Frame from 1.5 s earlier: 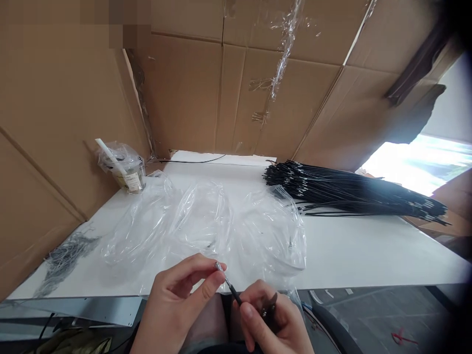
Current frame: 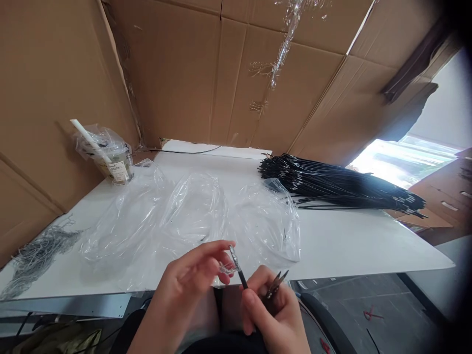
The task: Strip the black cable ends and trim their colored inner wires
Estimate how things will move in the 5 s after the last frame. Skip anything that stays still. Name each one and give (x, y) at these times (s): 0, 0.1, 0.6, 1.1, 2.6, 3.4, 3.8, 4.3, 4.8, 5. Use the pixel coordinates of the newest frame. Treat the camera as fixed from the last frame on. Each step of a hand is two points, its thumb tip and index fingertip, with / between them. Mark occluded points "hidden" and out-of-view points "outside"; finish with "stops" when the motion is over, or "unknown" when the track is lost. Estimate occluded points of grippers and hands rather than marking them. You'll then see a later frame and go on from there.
black cable with stripped end: (243, 279) (239, 285) (240, 300) (241, 313) (257, 280) (246, 311) (246, 319) (258, 290) (251, 301) (264, 304)
small metal thread snips: (274, 289) (269, 290) (256, 290) (258, 299) (293, 316) (277, 303) (279, 320) (290, 331) (287, 347) (299, 347)
left hand: (223, 252)/(233, 249) (214, 244)/(233, 248) (228, 281)/(233, 283) (235, 289)/(232, 296) (240, 285)/(258, 289) (222, 277)/(244, 263) (234, 289)/(243, 303) (241, 276)/(239, 302) (229, 282)/(245, 283) (245, 291)/(257, 312)
right hand: (241, 286)/(243, 305) (240, 292)/(242, 307) (247, 306)/(240, 317) (250, 322)/(239, 326) (255, 287)/(252, 298) (251, 308)/(253, 325) (245, 323)/(248, 332) (268, 294)/(263, 301) (264, 299)/(258, 307) (272, 303)/(266, 308)

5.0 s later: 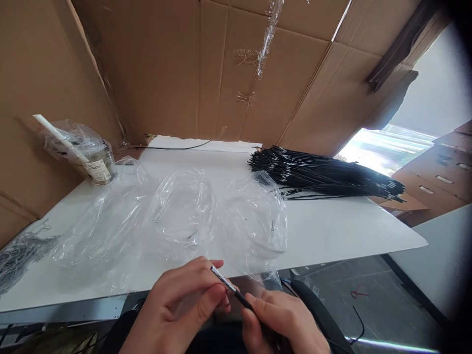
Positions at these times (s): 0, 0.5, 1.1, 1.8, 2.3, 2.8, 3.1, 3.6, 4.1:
black cable with stripped end: (242, 299) (229, 296) (229, 298) (246, 281) (230, 291) (237, 275) (236, 271) (211, 271) (207, 268)
small metal thread snips: (274, 339) (264, 332) (271, 329) (284, 310) (270, 324) (275, 299) (268, 268) (244, 272) (254, 279)
left hand: (223, 287)/(235, 308) (211, 293)/(225, 274) (211, 287)/(219, 315) (203, 252)/(229, 286) (206, 283)/(226, 301) (201, 269)/(235, 277) (221, 320)/(235, 264) (211, 270)/(219, 275) (203, 254)/(213, 262)
right hand: (251, 297)/(244, 302) (241, 295)/(238, 301) (241, 296)/(239, 306) (247, 285)/(245, 302) (235, 290)/(235, 306) (239, 278)/(235, 295) (241, 266)/(239, 287) (213, 272)/(217, 274) (215, 278)/(224, 283)

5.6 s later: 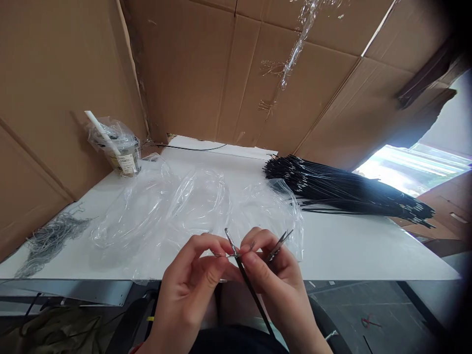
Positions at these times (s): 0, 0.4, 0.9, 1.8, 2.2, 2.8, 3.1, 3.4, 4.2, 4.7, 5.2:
black cable with stripped end: (249, 285) (250, 292) (244, 291) (240, 298) (249, 309) (258, 290) (253, 290) (250, 295) (248, 306) (341, 304) (298, 309)
small metal thread snips: (277, 249) (275, 260) (265, 248) (277, 285) (291, 288) (283, 257) (286, 268) (285, 271) (279, 287) (441, 281) outside
left hand: (225, 256)/(227, 262) (225, 255)/(235, 263) (225, 249)/(228, 263) (231, 261)/(235, 269) (230, 262)/(233, 275) (225, 257)/(231, 272) (224, 256)/(230, 267) (237, 269)/(236, 248) (231, 268)/(236, 280) (320, 238)/(335, 264) (290, 269)/(296, 293)
right hand: (243, 251)/(242, 258) (239, 254)/(240, 265) (245, 250)/(243, 259) (236, 275)/(241, 269) (242, 281)/(241, 286) (252, 256)/(254, 265) (247, 260)/(248, 266) (245, 263)/(247, 269) (233, 277)/(234, 284) (318, 245)/(339, 266) (301, 287)/(299, 296)

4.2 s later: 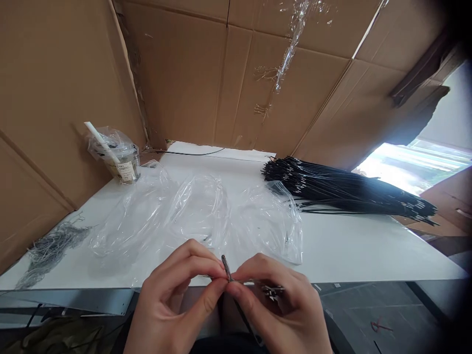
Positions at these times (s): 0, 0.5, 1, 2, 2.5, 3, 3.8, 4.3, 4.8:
black cable with stripped end: (241, 313) (321, 309) (286, 315) (176, 260) (152, 243) (173, 270) (108, 258) (113, 260) (118, 261)
small metal thread snips: (272, 292) (415, 283) outside (192, 215) (216, 231) (233, 243) (149, 225) (170, 238) (150, 194)
left hand: (225, 274)/(229, 287) (301, 243)/(314, 269) (279, 274)/(284, 298) (166, 217)/(174, 218) (112, 211)/(93, 206) (160, 227)/(172, 229) (98, 236)/(76, 239) (93, 238)/(91, 240) (112, 218)/(111, 219)
right hand: (227, 283)/(228, 290) (303, 250)/(319, 271) (291, 292)/(287, 302) (168, 218)/(167, 213) unknown

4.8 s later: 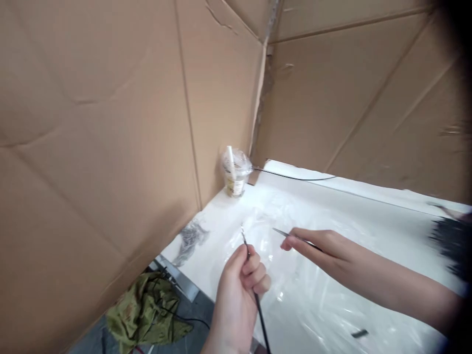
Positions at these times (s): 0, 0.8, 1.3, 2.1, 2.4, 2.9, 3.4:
black cable with stripped end: (260, 310) (262, 291) (258, 291) (256, 303) (257, 308) (255, 310) (255, 311)
small metal thread snips: (291, 237) (283, 245) (275, 244) (271, 248) (273, 251) stops
left hand: (245, 243)/(254, 252) (262, 237)/(267, 253) (269, 239)/(268, 259) (264, 246)/(265, 258) (265, 249)/(266, 258) stops
right hand: (289, 240)/(300, 260) (270, 256)/(297, 256) (263, 252)/(284, 255) (263, 255)/(284, 259) (264, 257)/(286, 263) (269, 262)/(289, 261) (271, 262)/(288, 262)

